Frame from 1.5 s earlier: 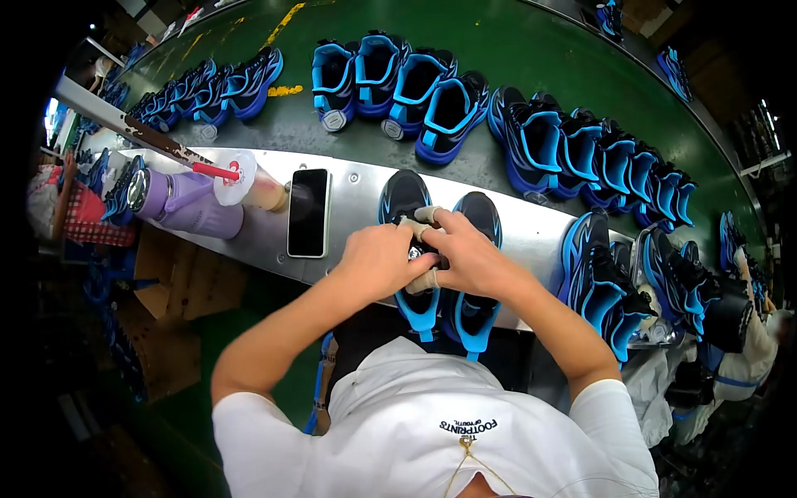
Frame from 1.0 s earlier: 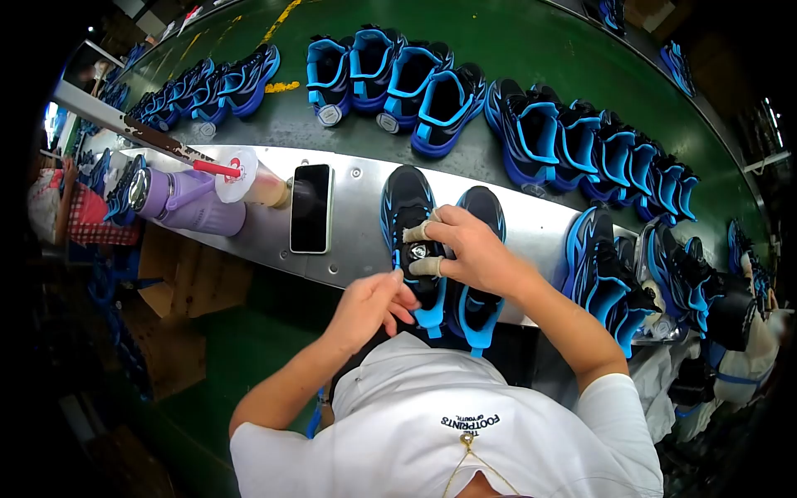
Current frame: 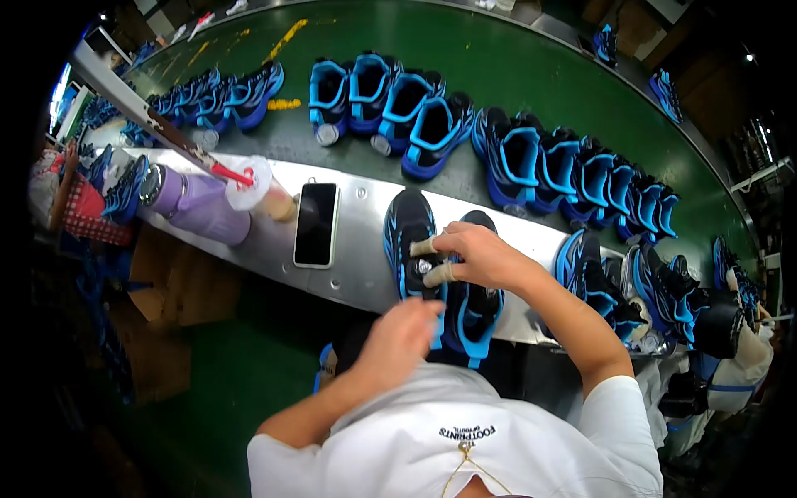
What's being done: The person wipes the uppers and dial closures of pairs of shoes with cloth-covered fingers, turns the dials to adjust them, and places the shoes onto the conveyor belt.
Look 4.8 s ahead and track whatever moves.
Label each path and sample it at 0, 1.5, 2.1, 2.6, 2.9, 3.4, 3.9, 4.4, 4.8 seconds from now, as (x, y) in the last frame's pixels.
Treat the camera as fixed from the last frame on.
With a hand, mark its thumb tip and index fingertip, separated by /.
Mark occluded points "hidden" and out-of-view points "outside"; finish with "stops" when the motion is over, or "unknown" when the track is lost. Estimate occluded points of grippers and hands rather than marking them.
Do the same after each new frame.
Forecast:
black and blue sneaker: (415, 255) (433, 105) stops
black and blue sneaker: (329, 98) (331, 86) (442, 259) (460, 277) (464, 278) (478, 283) (484, 296) (497, 298) (499, 298)
black and blue sneaker: (370, 92) (373, 84) (497, 259) (503, 275) (506, 274) (515, 276) (519, 286) stops
black and blue sneaker: (405, 110) (574, 128) (582, 153) stops
black and blue sneaker: (437, 134) (609, 152) (611, 187) stops
left hand: (436, 330)/(439, 300) (353, 119)/(342, 105) (474, 335)/(470, 316) (452, 294)/(464, 275) (439, 302)/(458, 290) (462, 321)/(474, 298) (471, 310)/(472, 304) (474, 307)/(474, 293) (474, 318)/(482, 306)
right hand: (431, 284)/(418, 253) (581, 162)/(584, 145) (481, 285)/(475, 245) (501, 287)/(494, 258) (508, 299)/(501, 279) (487, 309)/(492, 270) (516, 299)/(508, 289) (511, 301)/(516, 282) (520, 300)/(515, 275)

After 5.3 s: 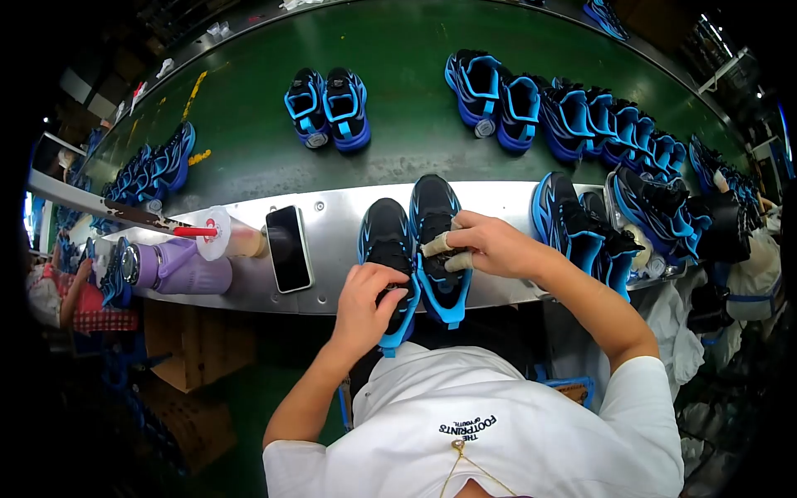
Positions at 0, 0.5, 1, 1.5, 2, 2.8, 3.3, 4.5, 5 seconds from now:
black and blue sneaker: (387, 268) (391, 266) (396, 262) (406, 260) (398, 270) (399, 274) (402, 273) (419, 260) (430, 262)
black and blue sneaker: (440, 249) (442, 246) (447, 246) (450, 245) (450, 249) (450, 249) (450, 249) (464, 246) (473, 246)
left hand: (395, 290)/(401, 274) (400, 287)/(390, 267) (409, 283)/(408, 271) (421, 294)/(420, 276) (407, 294)/(403, 265) (402, 290)/(400, 255) (411, 292)/(412, 257) (469, 333)/(469, 294) (460, 295)/(462, 287)
right hand: (449, 269)/(435, 245) (448, 263)/(444, 241) (453, 267)/(447, 243) (455, 259)/(451, 234) (380, 218)/(377, 187) (368, 232)/(358, 203) (371, 232)/(359, 203) (466, 265)/(459, 244) (475, 266)/(465, 246)

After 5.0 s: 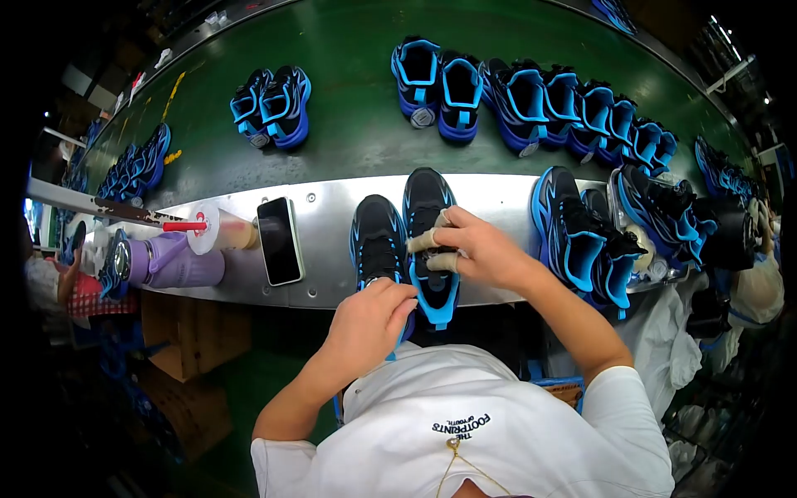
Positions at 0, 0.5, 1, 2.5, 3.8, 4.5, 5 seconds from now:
black and blue sneaker: (380, 265) (397, 267) (397, 267) (406, 274) (420, 274) (422, 280) (429, 283)
black and blue sneaker: (431, 247) (446, 242) (459, 245) (472, 254) (472, 254) (472, 254) (485, 270)
left hand: (409, 303)/(412, 293) (461, 258)/(428, 250) (441, 279)/(443, 253) (415, 301)/(410, 271) (445, 292)/(419, 281) (439, 303)/(427, 282) (449, 303)/(438, 279)
right hand: (430, 270)/(420, 248) (442, 279)/(433, 217) (469, 275)/(451, 222) (486, 240)/(480, 221) (441, 305)/(431, 270) (448, 311)/(430, 266) (479, 299)/(459, 252)

